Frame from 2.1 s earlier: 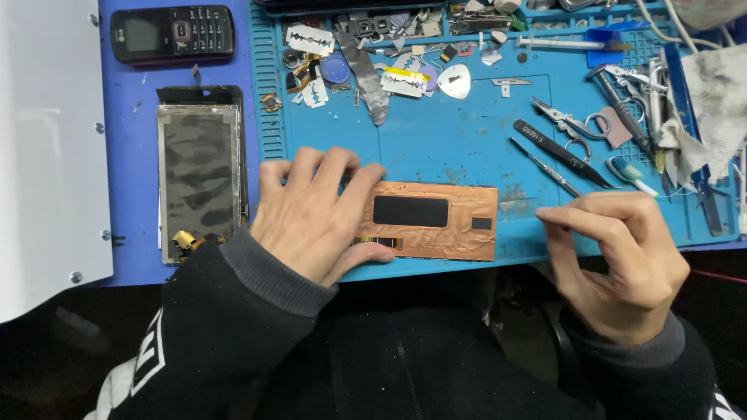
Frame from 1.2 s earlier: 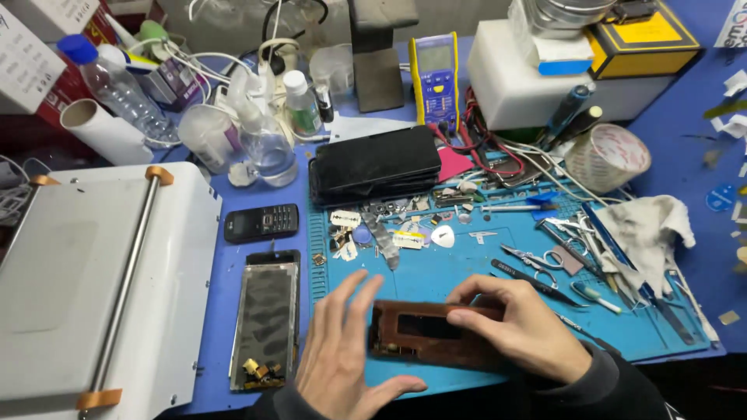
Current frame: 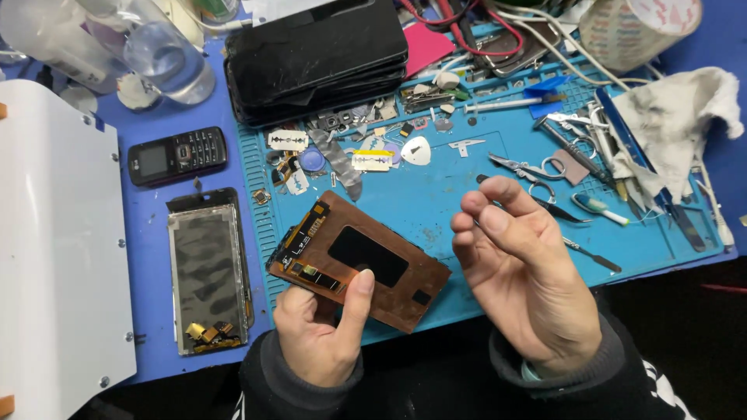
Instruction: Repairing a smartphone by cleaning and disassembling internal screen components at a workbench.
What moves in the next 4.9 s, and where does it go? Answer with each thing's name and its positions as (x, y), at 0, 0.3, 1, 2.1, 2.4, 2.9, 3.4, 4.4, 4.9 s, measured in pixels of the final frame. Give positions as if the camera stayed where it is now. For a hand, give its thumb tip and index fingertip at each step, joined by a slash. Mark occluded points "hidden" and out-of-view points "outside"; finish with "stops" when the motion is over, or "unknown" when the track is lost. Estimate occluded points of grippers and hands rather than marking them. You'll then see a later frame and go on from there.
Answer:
right hand: (491, 217)/(484, 185) (505, 225)/(505, 194) (523, 233)/(513, 206) (497, 222)/(496, 188) (495, 232)/(508, 203) (492, 238)/(499, 211) (549, 226)/(543, 229) (509, 246)/(524, 207) (521, 246)/(532, 210)

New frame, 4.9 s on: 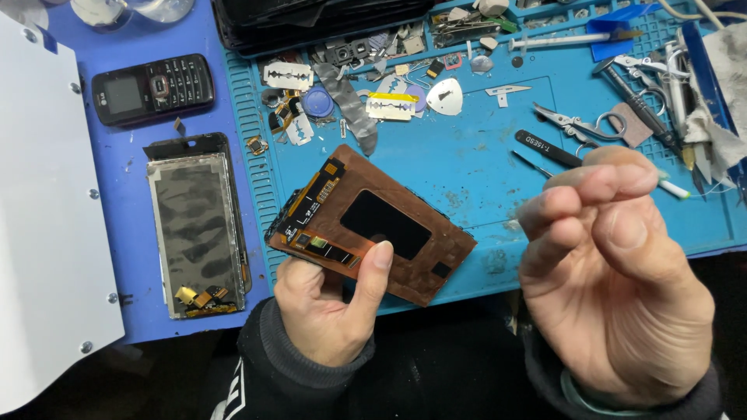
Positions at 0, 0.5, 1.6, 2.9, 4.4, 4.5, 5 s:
right hand: (610, 232)/(635, 182) (613, 228)/(641, 204) (620, 253)/(631, 227) (609, 270)/(629, 226) (617, 244)/(630, 240) (626, 253)/(628, 241) (632, 279)/(641, 250)

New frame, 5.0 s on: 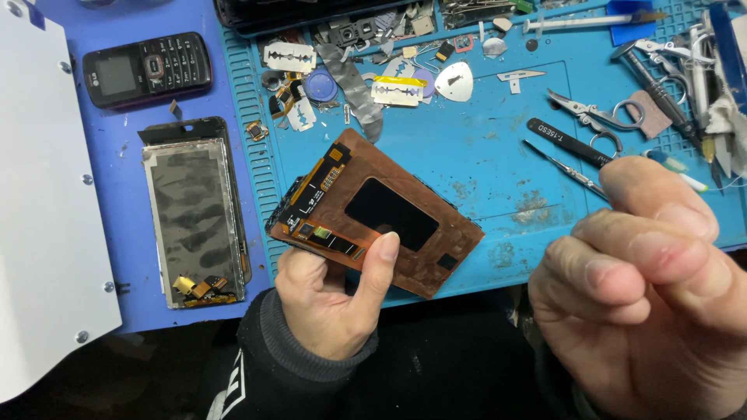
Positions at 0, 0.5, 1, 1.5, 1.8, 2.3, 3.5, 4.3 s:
copper-backed phone display panel: (377, 217) (384, 211) (383, 211) (385, 217) (381, 214) (377, 212) (363, 201) (344, 186)
short green and white toothbrush: (676, 169) (676, 169) (676, 169) (676, 169) (676, 169) (676, 169) (714, 151) (549, 256)
left hand: (390, 245)/(379, 245) (390, 235)/(375, 238) (384, 231)/(374, 233) (386, 238)/(381, 244) (386, 236)/(379, 238) (391, 243)/(378, 247) (373, 230)/(358, 227) (354, 213)/(338, 199)
right hand: (684, 271)/(688, 237) (682, 256)/(688, 182) (625, 216)/(630, 183) (603, 224)/(624, 201) (633, 198)/(619, 186) outside (726, 172)/(741, 122) (561, 263)/(569, 238)

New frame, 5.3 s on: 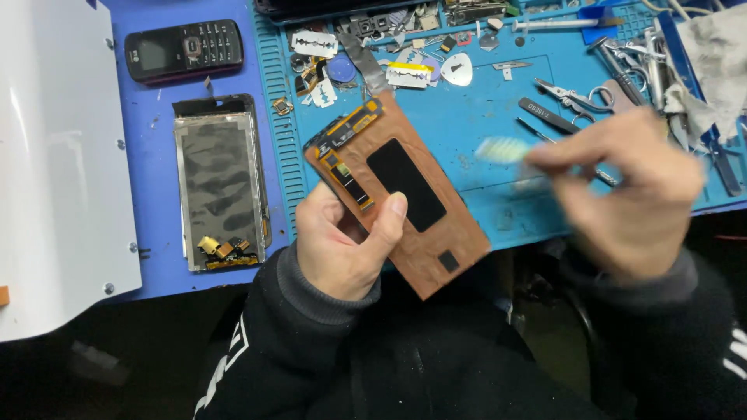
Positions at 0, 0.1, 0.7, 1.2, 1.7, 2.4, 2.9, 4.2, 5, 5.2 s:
copper-backed phone display panel: (397, 194) (400, 199) (409, 216) (400, 229) (406, 235) (399, 190) (449, 254) (445, 261) (442, 259) (449, 268)
short green and white toothbrush: (525, 155) (533, 158) (505, 149) (476, 229) (484, 227) (466, 165) (571, 161) (474, 162) (449, 185) (462, 179)
left hand: (395, 210)/(384, 191) (396, 213)/(388, 190) (403, 228)/(398, 202) (385, 230)/(386, 195) (389, 239)/(396, 202) (401, 210)/(383, 197) (442, 262)/(453, 200) (442, 265)/(444, 232) (439, 272)/(443, 243) (440, 283)/(447, 248)
right hand: (554, 165)/(539, 153) (551, 170)/(563, 160) (504, 165)/(533, 153) (492, 236)/(507, 232) (495, 235)/(507, 222) (471, 183)/(474, 159) (573, 174)/(581, 152) (492, 179)/(485, 156) (468, 207)/(448, 185) (487, 201)/(469, 181)

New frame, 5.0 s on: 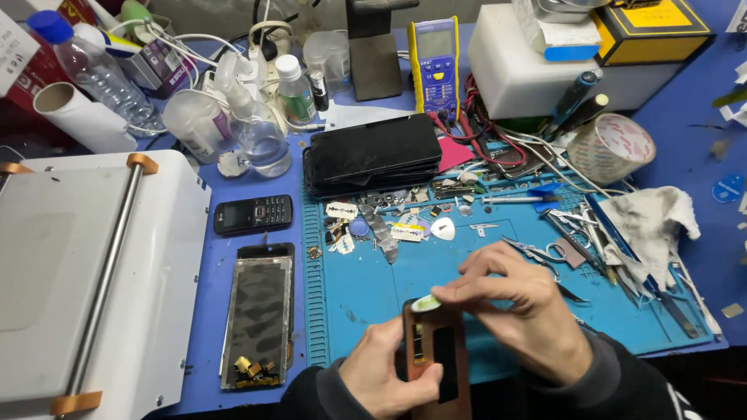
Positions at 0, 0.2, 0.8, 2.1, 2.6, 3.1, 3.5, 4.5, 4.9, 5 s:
copper-backed phone display panel: (438, 362) (443, 368) (397, 310) (431, 312) (429, 321) (435, 335) (446, 357) (453, 324) (443, 319) (443, 318)
short green and white toothbrush: (437, 300) (446, 296) (498, 282) (525, 249) (509, 371) (491, 379) (500, 284) (502, 280) (503, 247) (504, 251)
left hand: (435, 372)/(438, 348) (436, 382)/(440, 351) (394, 318)/(384, 306) (437, 319)/(431, 301) (432, 326)/(430, 299) (438, 336)/(438, 310) (450, 361)/(456, 326) (460, 346)/(443, 278) (453, 341)/(429, 276) (453, 339)/(428, 277)
right hand: (452, 317)/(434, 299) (466, 313)/(449, 297) (509, 307)/(496, 290) (522, 277)/(510, 270) (517, 374)/(509, 372) (504, 377)/(501, 371) (519, 283)/(508, 273) (517, 272)/(511, 270) (513, 248)/(514, 243) (518, 246)/(517, 243)

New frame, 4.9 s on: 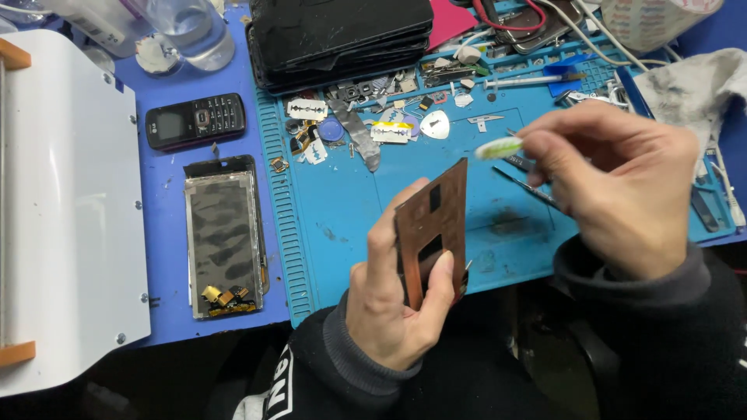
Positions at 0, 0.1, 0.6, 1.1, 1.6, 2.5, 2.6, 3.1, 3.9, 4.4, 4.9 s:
copper-backed phone display panel: (433, 241) (434, 240) (438, 250) (424, 244) (452, 272) (433, 257) (422, 251) (361, 243) (356, 238) (348, 240) (342, 237)
short green and white toothbrush: (515, 145) (518, 150) (525, 135) (510, 177) (509, 185) (505, 198) (504, 195) (526, 205) (627, 157) stops
stained white cleaning cloth: (696, 103) (696, 103) (696, 103) (696, 103) (696, 103) (696, 103) (696, 103) (696, 103) (696, 103) (705, 86) outside
left hand: (446, 265)/(416, 188) (446, 263)/(415, 191) (444, 265)/(418, 210) (434, 259)/(400, 184) (453, 290)/(445, 205) (434, 274)/(412, 190) (424, 262)/(390, 183) (367, 251)/(315, 188) (362, 251)/(310, 179) (355, 253)/(300, 187) (350, 254)/(291, 186)
right hand: (527, 146)/(529, 138) (536, 142)/(535, 138) (541, 133)/(544, 131) (525, 185)/(523, 171) (494, 195)/(480, 199) (530, 151)/(524, 158) (522, 180)/(511, 155) (535, 213)/(527, 191) (744, 147)/(727, 138) (718, 96)/(746, 73) outside

